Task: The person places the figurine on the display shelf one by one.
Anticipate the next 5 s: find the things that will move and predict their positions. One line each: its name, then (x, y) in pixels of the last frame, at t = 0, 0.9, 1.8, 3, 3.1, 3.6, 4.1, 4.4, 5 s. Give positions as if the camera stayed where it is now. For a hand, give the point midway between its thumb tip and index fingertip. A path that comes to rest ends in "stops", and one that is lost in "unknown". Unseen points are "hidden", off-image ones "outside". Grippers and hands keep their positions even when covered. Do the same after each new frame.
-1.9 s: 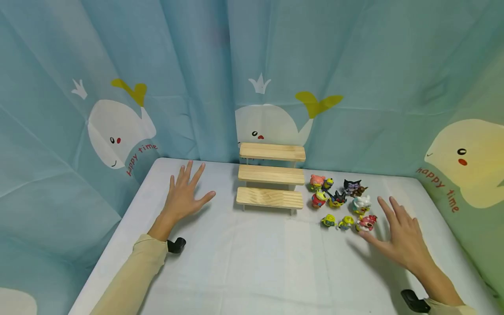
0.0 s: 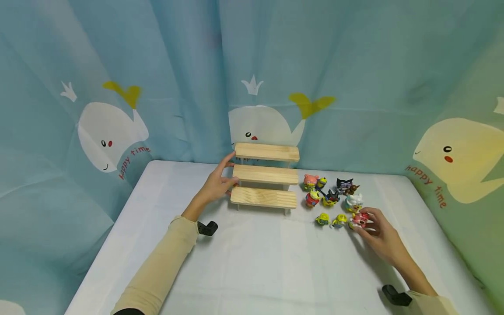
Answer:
pink bear figurine: (358, 220) (361, 220) (371, 207) (357, 185) (354, 181) (334, 167) (315, 158) (304, 153) (271, 142)
right hand: (368, 220) (372, 218) (381, 206) (367, 184) (363, 180) (343, 165) (325, 155) (312, 150) (281, 138)

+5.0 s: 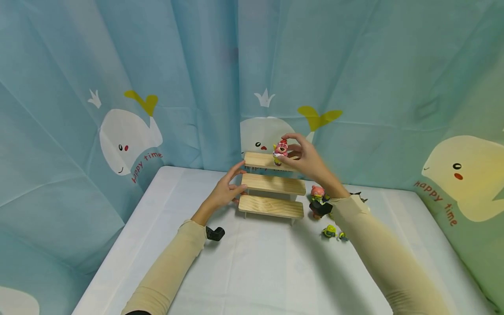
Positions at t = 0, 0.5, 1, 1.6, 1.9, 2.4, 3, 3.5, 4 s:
pink bear figurine: (280, 151) (264, 148) (260, 147) stops
right hand: (290, 148) (273, 145) (270, 146) (267, 146) (268, 146) (267, 144) (276, 146) (289, 155) (302, 168)

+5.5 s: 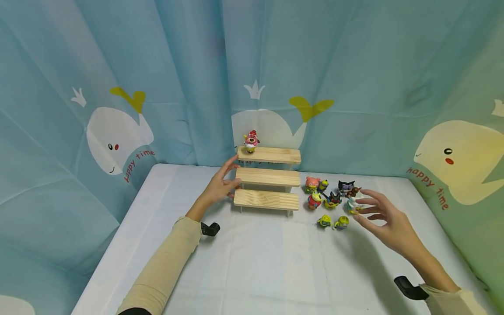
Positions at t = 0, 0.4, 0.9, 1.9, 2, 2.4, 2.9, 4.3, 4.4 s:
green alien figurine: (342, 223) (342, 223) (342, 223) (341, 222) (341, 222) (341, 222) (341, 222) (354, 207) (353, 206)
right hand: (368, 205) (364, 210) (356, 215) (352, 221) (352, 221) (352, 222) (352, 221) (364, 208) (364, 207)

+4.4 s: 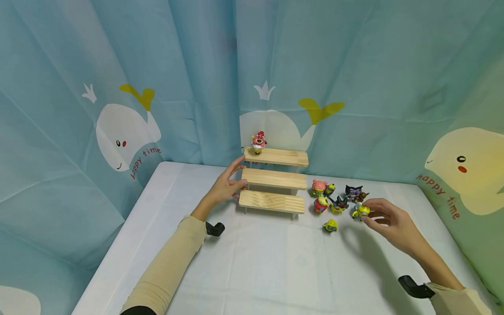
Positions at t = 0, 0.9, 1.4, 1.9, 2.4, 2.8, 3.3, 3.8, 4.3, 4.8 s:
green alien figurine: (361, 212) (335, 185) (315, 174) (300, 160) (286, 152) (276, 148) (272, 147) stops
right hand: (372, 213) (346, 185) (325, 174) (310, 159) (295, 150) (286, 147) stops

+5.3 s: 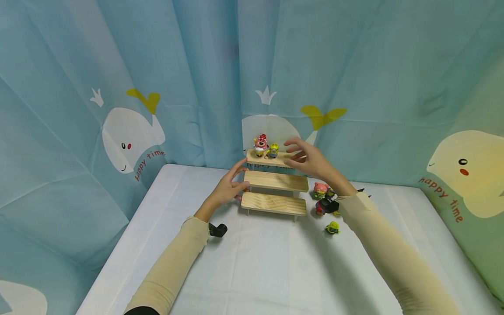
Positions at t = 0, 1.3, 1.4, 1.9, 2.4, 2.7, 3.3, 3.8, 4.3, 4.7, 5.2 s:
right hand: (294, 153) (351, 200) (353, 205) (355, 216) (352, 221) (347, 224) (343, 228) (343, 228) (343, 227) (342, 227) (347, 221)

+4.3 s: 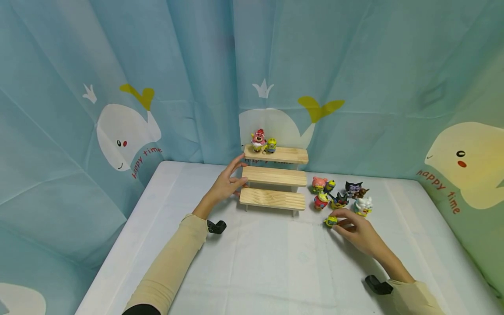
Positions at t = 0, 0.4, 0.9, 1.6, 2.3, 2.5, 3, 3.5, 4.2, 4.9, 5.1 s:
green alien figurine: (331, 221) (331, 221) (335, 216) (347, 205) (341, 191) (334, 184) (318, 164) (300, 152) (286, 147) stops
right hand: (342, 222) (341, 221) (345, 215) (359, 206) (351, 191) (345, 182) (329, 164) (311, 149) (296, 144) (292, 144) (292, 144)

